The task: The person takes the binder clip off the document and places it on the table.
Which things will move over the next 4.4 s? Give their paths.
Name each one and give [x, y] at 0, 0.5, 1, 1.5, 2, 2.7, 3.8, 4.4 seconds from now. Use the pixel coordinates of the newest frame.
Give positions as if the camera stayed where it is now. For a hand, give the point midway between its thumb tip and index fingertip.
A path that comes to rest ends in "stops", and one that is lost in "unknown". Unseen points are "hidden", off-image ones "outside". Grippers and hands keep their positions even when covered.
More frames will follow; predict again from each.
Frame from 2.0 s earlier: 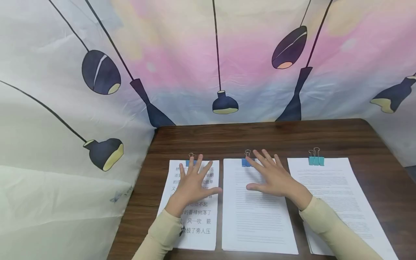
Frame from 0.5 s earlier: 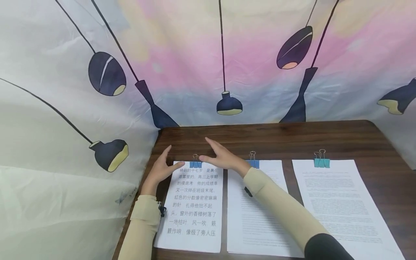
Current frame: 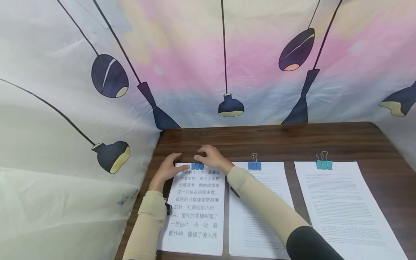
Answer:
small blue binder clip: [197, 165] [196, 164] [196, 164] [197, 164] [196, 164] [197, 161] [206, 149] [231, 146]
right hand: [191, 154] [188, 159] [188, 157] [188, 158] [188, 157] [190, 155] [200, 141] [222, 143]

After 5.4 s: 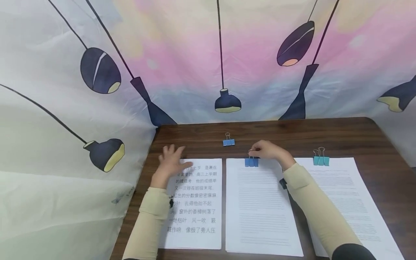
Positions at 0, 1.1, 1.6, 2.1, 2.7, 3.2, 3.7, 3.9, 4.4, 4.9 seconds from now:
blue binder clip: [252, 162] [250, 162] [251, 161] [251, 161] [250, 160] [250, 158] [251, 155] [251, 152] [251, 144] [252, 144]
left hand: [189, 153] [236, 162] stops
right hand: [245, 154] [241, 152] [241, 154] [241, 153] [241, 152] [241, 150] [242, 147] [243, 144] [243, 135] [243, 132]

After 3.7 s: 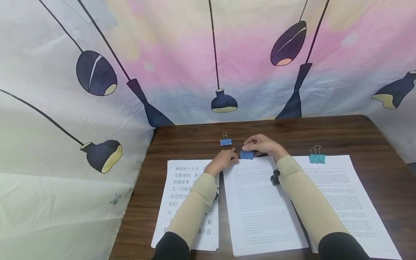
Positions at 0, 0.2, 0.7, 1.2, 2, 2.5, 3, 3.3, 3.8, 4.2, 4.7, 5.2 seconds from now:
blue binder clip: [247, 155] [248, 151] [248, 144] stops
left hand: [234, 162] [234, 161] [235, 161] [234, 162] [248, 153] [272, 158] [289, 158] [297, 160] [294, 163] stops
right hand: [239, 146] [240, 143] [240, 134] [240, 132] [291, 122] [311, 146] [315, 151] [320, 155] [310, 154] [308, 154] [307, 152] unknown

